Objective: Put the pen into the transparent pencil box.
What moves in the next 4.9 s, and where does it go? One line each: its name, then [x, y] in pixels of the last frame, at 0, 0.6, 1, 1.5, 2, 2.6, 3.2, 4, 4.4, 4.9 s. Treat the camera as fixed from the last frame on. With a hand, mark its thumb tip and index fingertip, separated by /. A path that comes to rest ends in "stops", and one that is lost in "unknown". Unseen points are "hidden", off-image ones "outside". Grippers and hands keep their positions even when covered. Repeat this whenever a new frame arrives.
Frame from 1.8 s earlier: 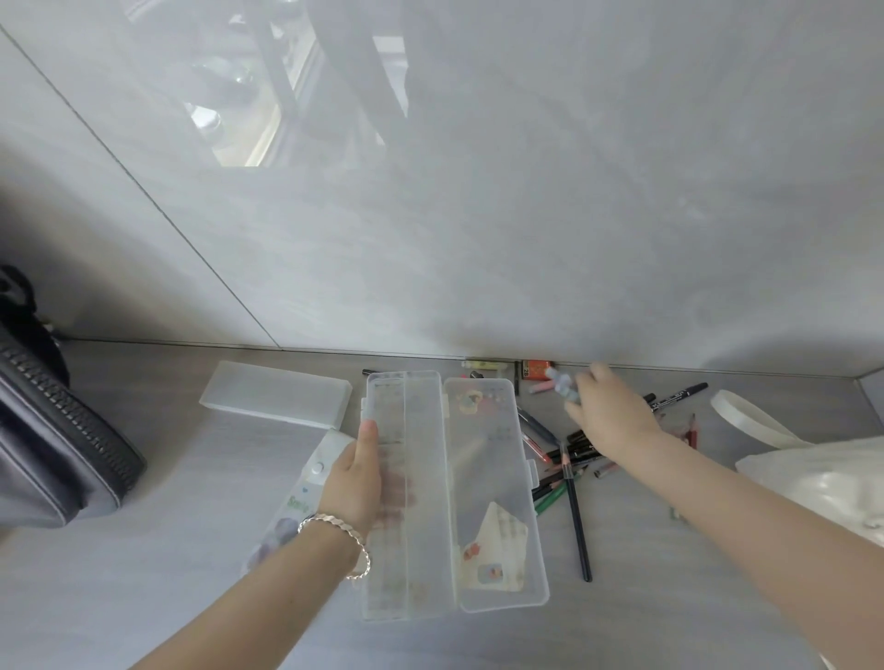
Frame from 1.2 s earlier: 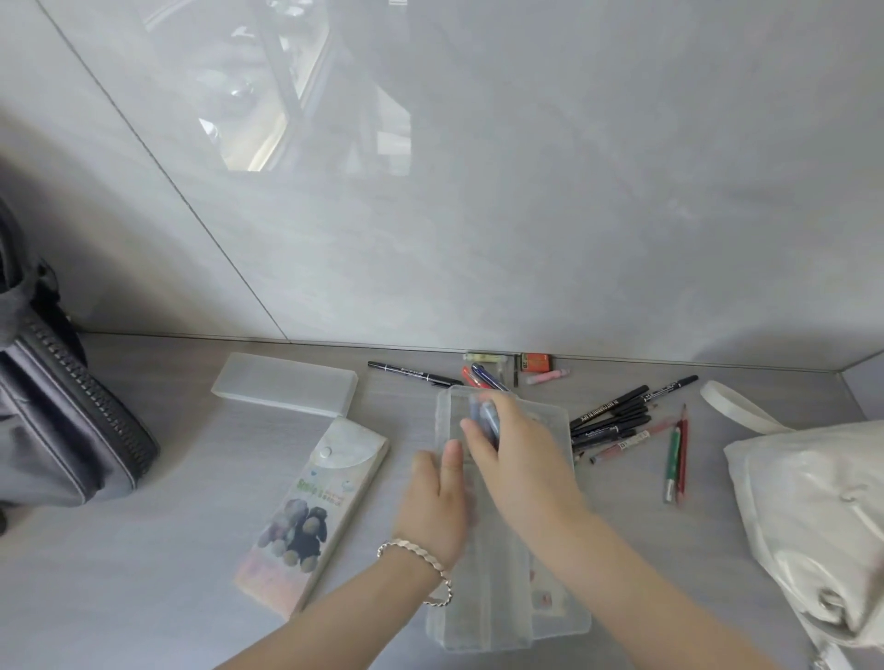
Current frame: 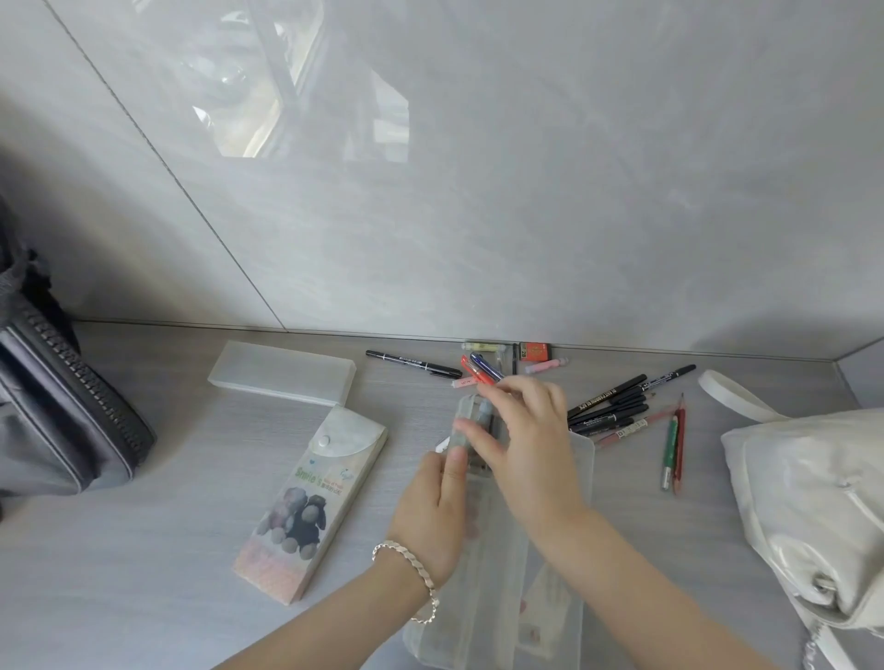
large transparent pencil box with stickers: [500, 546] [467, 496] [458, 492] [474, 493] [479, 505] [492, 523] [439, 455] [403, 472] [391, 469] [392, 453]
bunch of blue, purple and green mini highlighters: [477, 426] [446, 405] [430, 401] [416, 402] [425, 410] [443, 418] [362, 390] [365, 388] [349, 388] [329, 381]
orange and black eraser: [535, 352] [526, 350] [505, 382] [452, 463] [433, 505] [447, 498] [389, 444] [364, 443] [349, 442] [341, 435]
pink mini highlighter: [544, 366] [520, 399] [500, 427] [467, 473] [469, 534] [464, 493] [416, 500] [361, 531] [351, 528] [363, 515]
bunch of yellow and pink mini highlighters: [483, 348] [483, 348] [483, 348] [483, 348] [483, 348] [483, 348] [483, 348] [463, 372] [452, 383] [460, 341]
left hand: [450, 439]/[464, 472] [414, 406]/[418, 450] [400, 404]/[420, 436] [392, 410]/[408, 433] [395, 417]/[422, 433] [416, 428]/[443, 450] [339, 405]/[347, 414] [338, 391]/[361, 409] [321, 393]/[351, 418] [303, 391]/[337, 416]
right hand: [457, 419]/[475, 384] [540, 369]/[518, 336] [547, 367]/[552, 355] [449, 454]/[433, 452] [437, 527]/[420, 485] [428, 514]/[440, 488] [402, 495]/[387, 471] [496, 354]/[484, 342] [463, 387]/[461, 377] [441, 356]/[444, 366]

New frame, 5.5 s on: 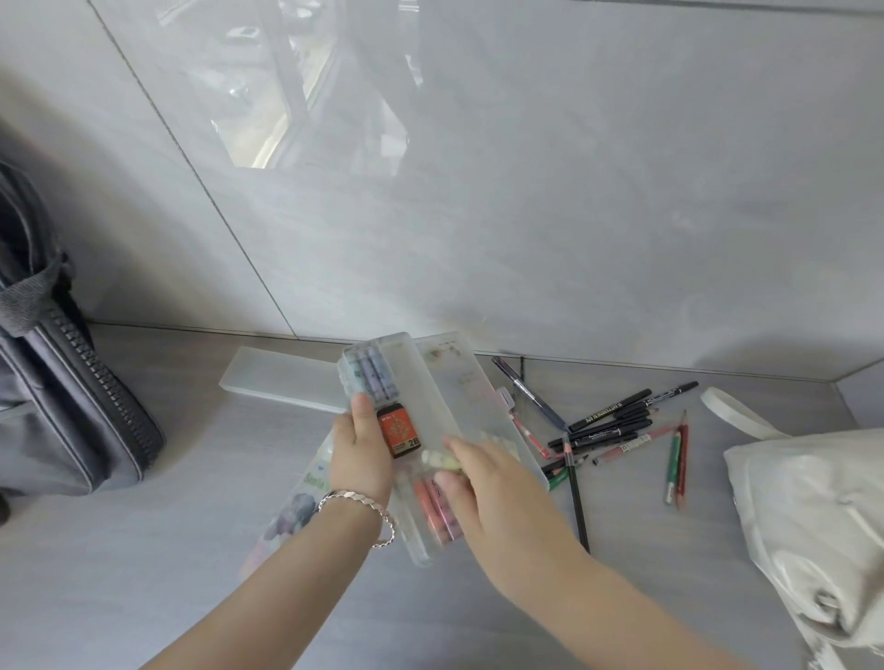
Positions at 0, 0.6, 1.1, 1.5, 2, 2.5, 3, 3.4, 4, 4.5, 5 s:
large transparent pencil box with stickers: [435, 439] [433, 431] [423, 436] [430, 473] [411, 482] [406, 486] [418, 467] [437, 468] [424, 458] [419, 456] [442, 467]
bunch of blue, purple and green mini highlighters: [370, 374] [351, 390] [348, 379] [383, 391] [369, 400] [356, 404] [354, 399] [370, 394] [363, 384] [359, 379] [387, 388]
orange and black eraser: [398, 430] [390, 437] [376, 434] [384, 450] [368, 458] [360, 463] [374, 456] [393, 453] [375, 441] [371, 436] [403, 447]
pink mini highlighter: [430, 511] [438, 495] [405, 512] [376, 541] [357, 549] [354, 552] [395, 542] [418, 544] [385, 532] [380, 523] [414, 540]
bunch of yellow and pink mini highlighters: [441, 461] [430, 507] [398, 526] [368, 544] [349, 551] [345, 555] [387, 548] [408, 550] [375, 537] [369, 528] [405, 546]
red and black gel pen pair: [529, 434] [529, 434] [529, 434] [529, 434] [502, 403] [510, 404] [449, 413] [434, 437] [419, 459] [412, 451] [440, 461]
blue pen: [529, 394] [529, 394] [529, 394] [529, 394] [529, 394] [529, 394] [529, 394] [529, 394] [529, 394] [509, 370] [454, 434]
left hand: [351, 391]/[373, 411] [338, 408]/[347, 418] [329, 401]/[337, 403] [355, 400]/[371, 416] [341, 408]/[366, 436] [329, 415]/[352, 441] [329, 420]/[351, 425] [344, 417]/[360, 419] [335, 400]/[366, 427] [335, 391]/[364, 416] [362, 403]/[388, 420]
right hand: [435, 458]/[427, 421] [420, 529]/[415, 493] [434, 525]/[439, 526] [582, 458]/[584, 459] [516, 419]/[520, 402] [509, 420]/[521, 429] [449, 446]/[467, 470] [438, 455]/[436, 423] [482, 401]/[467, 387] [514, 396]/[518, 392] [426, 443]/[435, 445]

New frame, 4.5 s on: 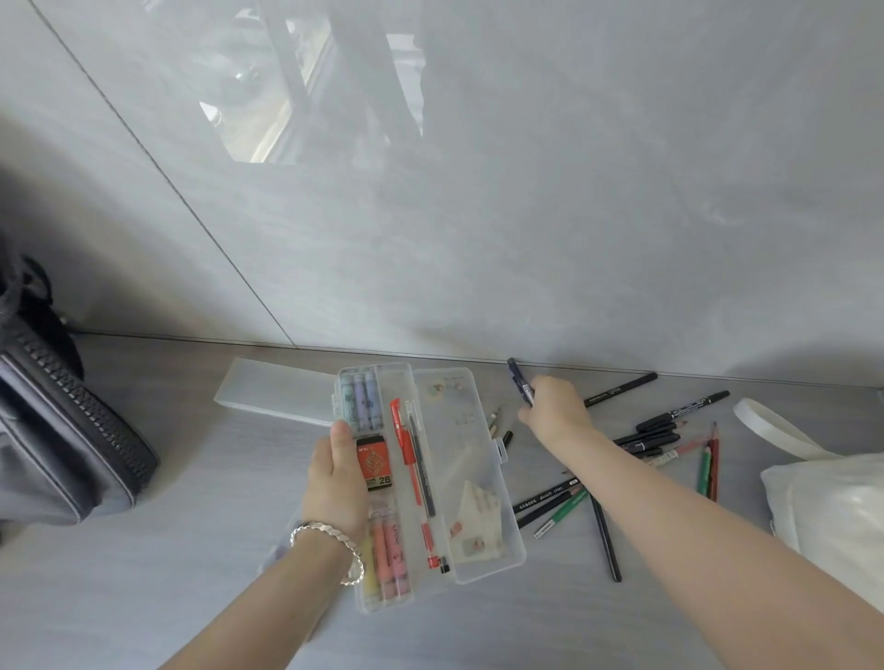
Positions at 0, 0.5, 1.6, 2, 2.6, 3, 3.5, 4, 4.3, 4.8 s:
large transparent pencil box with stickers: [425, 483] [451, 497] [475, 523] [462, 492] [472, 526] [472, 495] [450, 507] [431, 481] [414, 518] [438, 532]
bunch of blue, purple and green mini highlighters: [359, 399] [389, 410] [407, 425] [381, 404] [416, 419] [393, 401] hidden hidden hidden hidden
orange and black eraser: [373, 461] [408, 474] [419, 498] [395, 469] [422, 496] [406, 472] hidden hidden hidden hidden
pink mini highlighter: [384, 560] [422, 579] [423, 617] [402, 576] [417, 616] [412, 588] hidden hidden hidden hidden
bunch of yellow and pink mini highlighters: [373, 564] [412, 585] [411, 623] [390, 582] [405, 620] [399, 593] hidden hidden hidden hidden
red and black gel pen pair: [417, 483] [449, 498] [473, 557] [449, 513] [477, 596] [464, 537] hidden hidden hidden hidden
blue pen: [524, 385] [464, 487] [450, 576] [426, 535] [452, 608] [437, 557] hidden hidden hidden hidden
left hand: [333, 415]/[366, 438] [363, 429]/[392, 444] [375, 444]/[405, 457] [350, 427]/[368, 426] [382, 436]/[415, 470] [357, 424]/[372, 415] [435, 431]/[453, 434] [461, 452]/[430, 452] [413, 473]/[427, 458] [423, 473]/[424, 460]
right hand: [527, 408]/[531, 403] [433, 476]/[443, 477] [463, 469]/[457, 412] [534, 453]/[516, 468] [450, 489]/[447, 455] [587, 433]/[553, 443] [431, 558]/[451, 460] [431, 554]/[457, 492] [412, 549]/[425, 492] [469, 490]/[471, 456]

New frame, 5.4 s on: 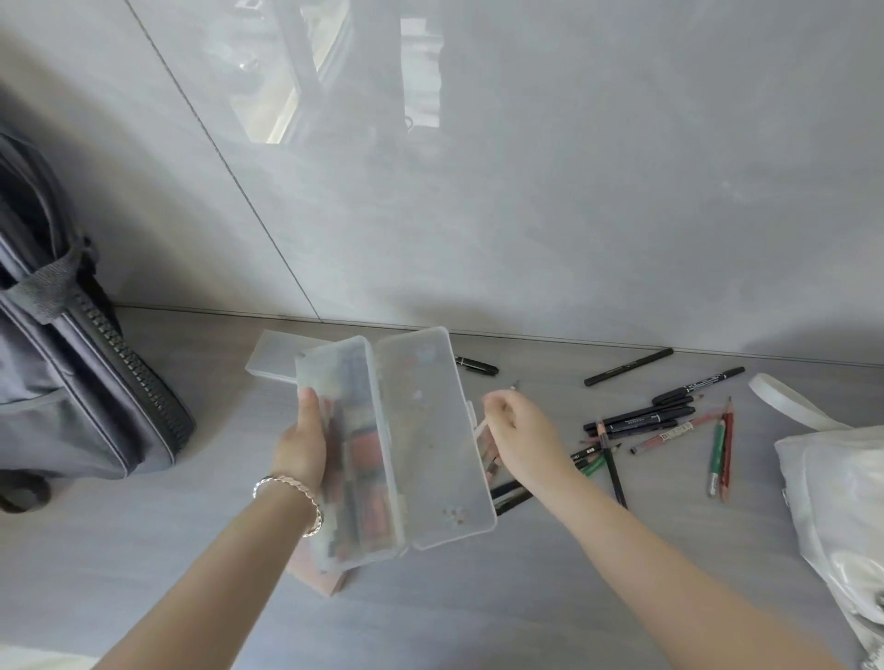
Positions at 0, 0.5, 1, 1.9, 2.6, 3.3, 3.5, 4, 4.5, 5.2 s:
large transparent pencil box with stickers: [389, 445] [375, 439] [388, 428] [467, 499] [515, 463] [518, 446] [512, 450] [517, 450] [519, 449] [543, 451]
orange and black eraser: [365, 453] [352, 442] [365, 431] [443, 500] hidden hidden hidden hidden hidden hidden
white and green pen: hidden hidden [474, 348] [472, 459] [527, 437] [534, 453] [528, 460] [531, 458] [534, 457] hidden
black twin-tip marker: [474, 365] [474, 365] [474, 362] [496, 573] [536, 434] [539, 456] [533, 463] [536, 460] [539, 460] hidden
pair of black markers: [696, 388] [696, 388] [696, 388] [696, 388] [696, 388] [692, 384] [689, 376] [690, 379] [633, 331] [542, 459]
left hand: [304, 381]/[328, 409] [292, 376]/[320, 403] [308, 361]/[337, 399] [391, 425]/[408, 443] [441, 392]/[459, 412] [446, 369]/[458, 401] [441, 373]/[450, 400] [442, 371]/[457, 402] [446, 373]/[463, 408] [483, 372]/[501, 405]
right hand: [489, 400]/[478, 406] [492, 425]/[492, 411] [489, 368]/[501, 363] [458, 463]/[450, 408] [497, 498]/[491, 462] [656, 398]/[668, 424] [657, 385]/[668, 414] [688, 371]/[680, 367] [608, 339]/[616, 297] [528, 381]/[519, 352]

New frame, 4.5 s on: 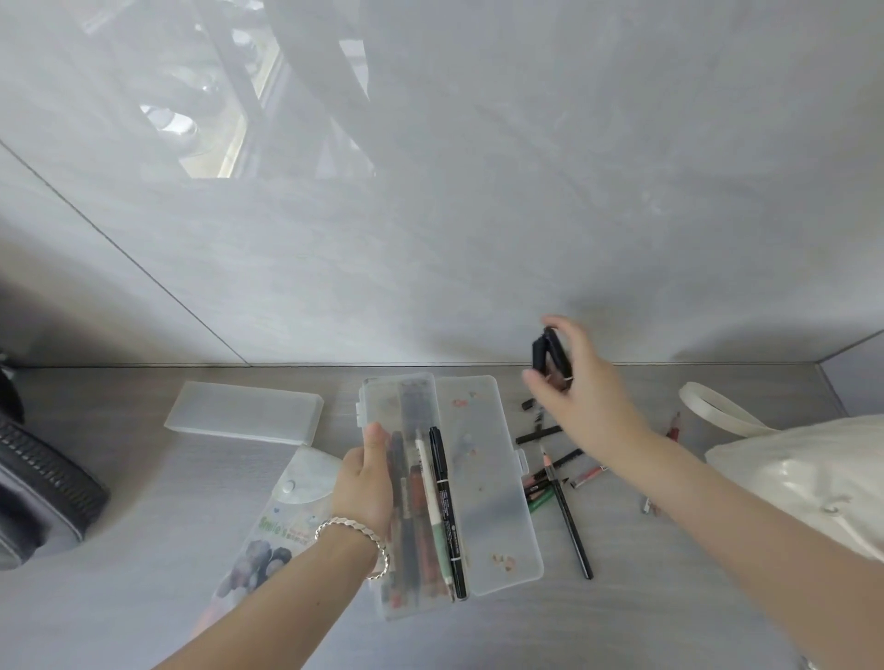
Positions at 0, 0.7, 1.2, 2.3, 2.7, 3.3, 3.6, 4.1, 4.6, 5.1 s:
large transparent pencil box with stickers: [447, 490] [470, 498] [470, 482] [458, 510] [390, 560] [420, 573] [428, 597] [439, 651] [443, 633] [419, 601]
white and green pen: [435, 514] hidden hidden [441, 520] [377, 563] [417, 569] [439, 572] [451, 610] [448, 631] [433, 569]
black twin-tip marker: [447, 512] hidden hidden [455, 519] [391, 556] [427, 487] [452, 567] [464, 607] [464, 640] [449, 567]
pair of black markers: [550, 359] [454, 509] [444, 504] [424, 526] [359, 564] [401, 504] [420, 575] [430, 610] [422, 622] [409, 575]
slim black marker: [566, 385] [566, 385] [566, 385] [603, 453] [590, 401] [397, 535] [444, 482] [388, 613] [385, 598] [378, 581]
pink patterned pen: [591, 475] [591, 475] [591, 475] [603, 470] [589, 412] [378, 556] [399, 595] [407, 632] [395, 627] [383, 589]
left hand: [366, 417]/[390, 450] [402, 414]/[428, 444] [404, 411]/[423, 424] [383, 433]/[391, 455] [318, 463]/[335, 468] [355, 474]/[391, 485] [375, 472]/[417, 484] [373, 476]/[432, 541] [368, 480]/[413, 490] [354, 458]/[401, 483]
right hand: [525, 370]/[528, 326] [436, 426]/[426, 395] [428, 441]/[413, 400] [634, 460]/[619, 447] [611, 432]/[611, 417] [374, 562]/[390, 547] [457, 505]/[439, 489] [403, 614]/[383, 625] [387, 555]/[412, 502] [469, 490]/[491, 439]

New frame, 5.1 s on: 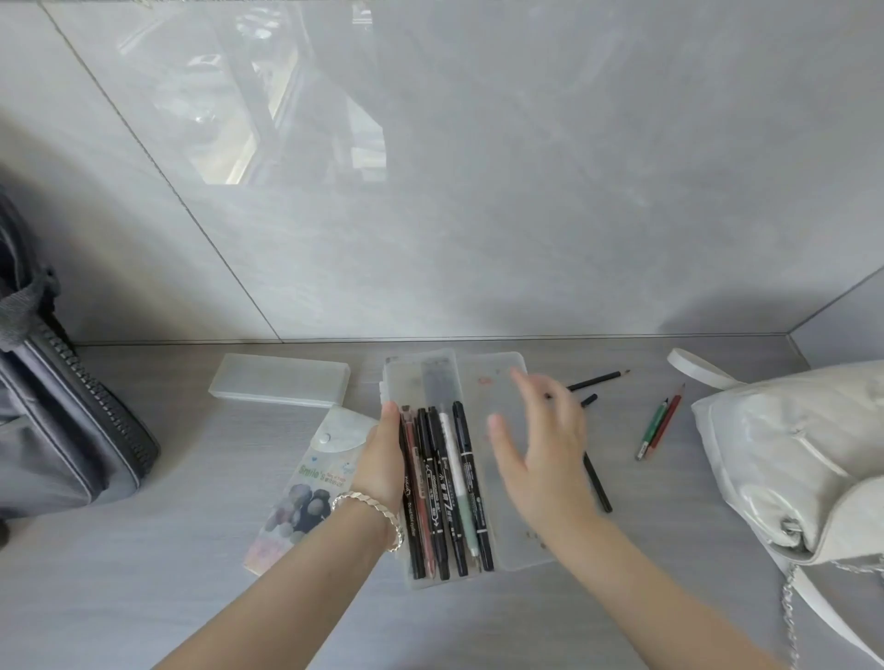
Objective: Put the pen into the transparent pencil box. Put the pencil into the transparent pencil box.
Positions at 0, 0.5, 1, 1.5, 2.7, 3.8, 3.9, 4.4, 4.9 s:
large transparent pencil box with stickers: [463, 464] [466, 473] [416, 494] [327, 445] [224, 484] stops
small frosted pencil box: [279, 380] [279, 380] [279, 380] [279, 380] [329, 348] [466, 450] [463, 440] [458, 496] [355, 406]
left hand: [390, 395]/[429, 417] [409, 393]/[469, 416] [411, 429]/[410, 443] [375, 465]/[312, 415] [350, 376]/[381, 328] [424, 439]/[463, 426] [418, 436]/[447, 414] [433, 518]/[430, 450] [345, 402]/[341, 397]
right hand: [491, 411]/[506, 375] [436, 464]/[427, 424] [430, 468]/[424, 458] [410, 418]/[408, 418] [450, 405]/[441, 414] [521, 410]/[499, 382] [515, 405]/[492, 373] [421, 499]/[402, 457] [468, 434]/[442, 426]

